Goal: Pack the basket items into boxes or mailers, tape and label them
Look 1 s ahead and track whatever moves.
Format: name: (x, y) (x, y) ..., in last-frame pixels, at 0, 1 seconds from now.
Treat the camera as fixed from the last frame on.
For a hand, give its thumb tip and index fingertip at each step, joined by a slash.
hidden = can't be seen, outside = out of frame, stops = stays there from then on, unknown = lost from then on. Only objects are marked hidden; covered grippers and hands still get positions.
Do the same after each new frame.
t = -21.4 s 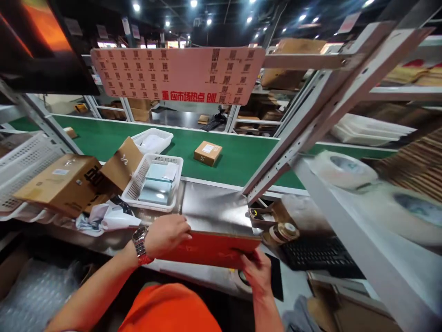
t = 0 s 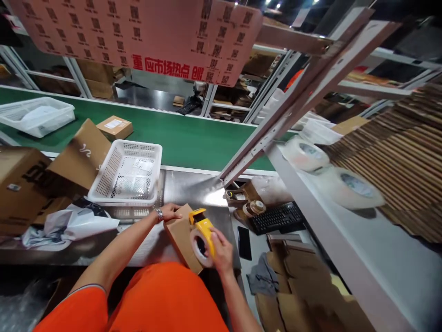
left hand: (184, 219)/(185, 215) (188, 211)/(183, 219)
right hand: (218, 231)/(213, 226) (196, 245)/(200, 232)

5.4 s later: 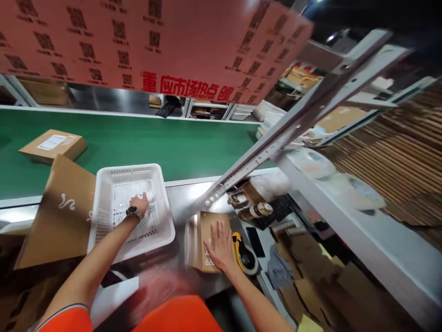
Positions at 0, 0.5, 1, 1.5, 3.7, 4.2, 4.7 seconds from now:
white shipping label: (141, 191) (185, 252) (227, 294) outside (216, 237) (216, 232) (218, 238)
left hand: (145, 207)/(143, 195) (174, 242)/(183, 239) (240, 317)/(227, 306) outside (227, 261)/(222, 246) (236, 263)/(231, 240) (175, 311)/(174, 296)
right hand: (207, 241)/(211, 224) (220, 249)/(206, 250) unknown

